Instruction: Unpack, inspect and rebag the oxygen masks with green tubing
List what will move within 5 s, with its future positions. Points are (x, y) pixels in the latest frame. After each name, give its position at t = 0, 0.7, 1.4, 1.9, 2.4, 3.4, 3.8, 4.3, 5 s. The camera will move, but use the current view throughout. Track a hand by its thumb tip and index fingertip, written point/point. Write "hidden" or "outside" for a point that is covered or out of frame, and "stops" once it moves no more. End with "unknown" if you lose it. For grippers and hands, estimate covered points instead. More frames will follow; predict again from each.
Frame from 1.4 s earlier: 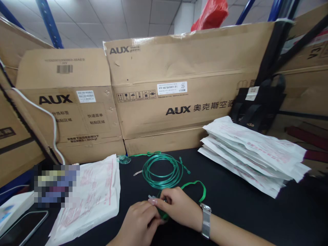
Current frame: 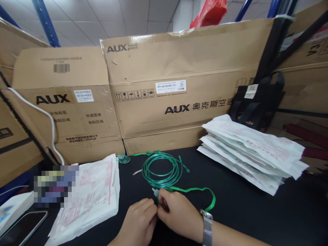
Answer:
clear oxygen mask with green strap: (160, 201) (159, 192) (161, 185) (155, 193) (138, 189) (136, 189) (138, 191) (136, 189) (132, 185)
left hand: (155, 210)/(156, 221) (148, 203)/(150, 213) (149, 198)/(149, 205) (160, 208)/(149, 175) (145, 184)/(140, 173) (142, 184)/(137, 173) (142, 183)/(143, 174) (138, 183)/(145, 174) (134, 180)/(137, 168)
right hand: (163, 206)/(161, 207) (160, 197)/(160, 201) (162, 186)/(165, 190) (159, 188)/(161, 192) (165, 182)/(162, 177) (167, 175)/(169, 178) (173, 164)/(170, 169) (160, 191)/(156, 187) (166, 172)/(163, 189)

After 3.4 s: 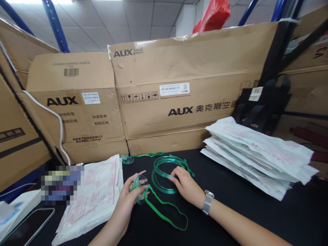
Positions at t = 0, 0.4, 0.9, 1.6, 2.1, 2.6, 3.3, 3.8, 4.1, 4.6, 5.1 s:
clear oxygen mask with green strap: (139, 190) (142, 192) (140, 190) (136, 186) (142, 192) (145, 195) (147, 198) (144, 190) (147, 197) (150, 204) (152, 208)
coiled green tubing: (170, 174) (169, 174) (164, 176) (160, 174) (165, 180) (167, 184) (168, 188) (177, 211) (180, 216) (181, 218) (186, 223)
left hand: (146, 184)/(141, 174) (146, 184)/(147, 175) (142, 183)/(148, 175) (138, 181)/(141, 169) (145, 187)/(150, 178) (149, 192)/(153, 180) (153, 194)/(155, 183) (146, 179)/(147, 173) (155, 189)/(155, 188) (158, 197)/(157, 199) (158, 205)/(157, 207)
right hand: (171, 176)/(172, 180) (177, 165)/(174, 171) (163, 192)/(160, 189) (170, 174)/(166, 191) (180, 166)/(180, 166) (174, 172)/(177, 177) (177, 166)/(177, 169) (172, 168)/(180, 180) (168, 179)/(173, 188) (168, 181)/(170, 189) (169, 190)/(170, 196)

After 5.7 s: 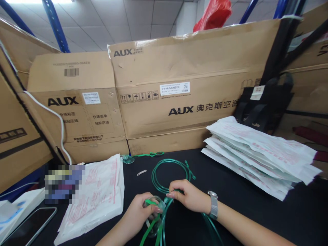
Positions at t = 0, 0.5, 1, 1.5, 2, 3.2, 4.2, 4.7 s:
clear oxygen mask with green strap: (155, 213) (155, 213) (154, 203) (150, 202) (159, 163) (157, 174) (177, 143) (175, 144)
coiled green tubing: (189, 226) (188, 227) (184, 219) (182, 216) (170, 198) (174, 209) (176, 177) (175, 180)
white pouch with red print: (95, 194) (95, 194) (95, 194) (95, 194) (95, 194) (93, 187) (124, 170) (122, 168)
left hand: (161, 208)/(157, 208) (161, 209)/(157, 209) (161, 194)/(157, 197) (158, 193)/(155, 196) (147, 182)/(160, 182) (110, 185)/(109, 165) (129, 177)/(133, 171) (133, 184)/(144, 176)
right hand: (167, 193)/(172, 200) (165, 195)/(173, 201) (166, 185)/(166, 187) (172, 190)/(162, 176) (176, 167)/(174, 169) (171, 176)/(172, 183) (189, 153)/(185, 150) (188, 156)/(184, 153)

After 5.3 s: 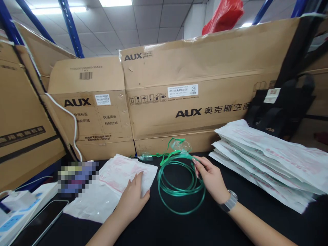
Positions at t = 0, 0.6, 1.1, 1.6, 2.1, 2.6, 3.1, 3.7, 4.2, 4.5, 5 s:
clear oxygen mask with green strap: (180, 147) (180, 147) (159, 180) (159, 189) hidden hidden hidden hidden hidden hidden hidden
coiled green tubing: (181, 184) (181, 184) (182, 217) (190, 223) (185, 215) (181, 213) (177, 215) (178, 213) (182, 218) (177, 208) (179, 216)
white pouch with red print: (128, 174) (128, 173) (136, 173) (140, 171) (144, 176) (148, 174) (146, 174) (148, 172) (142, 165) (152, 167) (146, 176)
left hand: (147, 189)/(143, 173) (141, 185)/(141, 191) (147, 183)/(148, 187) (149, 185)/(153, 183) (156, 195)/(162, 184) (155, 197)/(163, 183) (152, 192)/(160, 176) (153, 196)/(164, 179) (154, 198)/(168, 182) (153, 195)/(163, 179) (157, 201)/(170, 184)
right hand: (193, 160)/(189, 157) (193, 161)/(189, 157) (177, 183)/(177, 188) (178, 191)/(183, 199) (178, 181)/(188, 189) (178, 180)/(181, 185) (175, 182)/(181, 192) (173, 178)/(173, 185) (172, 179)/(168, 188) (179, 173)/(179, 180) (167, 183)/(163, 188)

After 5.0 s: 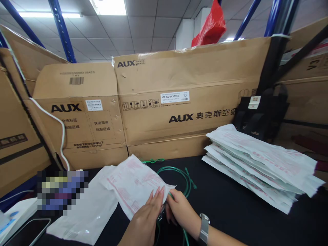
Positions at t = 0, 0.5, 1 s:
coiled green tubing: (173, 226) (164, 217) (166, 222)
white pouch with red print: (138, 185) (132, 185) (132, 185)
left hand: (150, 211)/(163, 192) (142, 200)/(144, 180) (144, 200)/(151, 182)
right hand: (161, 191)/(157, 196) (167, 201)/(163, 190) (170, 194)/(169, 198)

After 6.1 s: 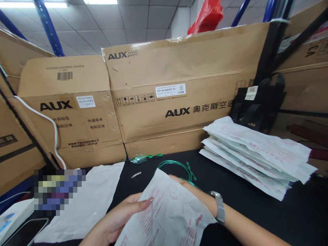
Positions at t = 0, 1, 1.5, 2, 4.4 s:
coiled green tubing: hidden (165, 160) (164, 162) (170, 166) hidden
white pouch with red print: (165, 215) (165, 207) (161, 207) (164, 210) (164, 218)
left hand: (152, 202)/(160, 196) (145, 187)/(153, 185) (144, 184)/(152, 185) (145, 187)/(154, 191) (148, 188)/(151, 204)
right hand: (171, 191)/(164, 189) (181, 165)/(172, 166) (177, 174)/(171, 171) (177, 173)/(170, 155) unknown

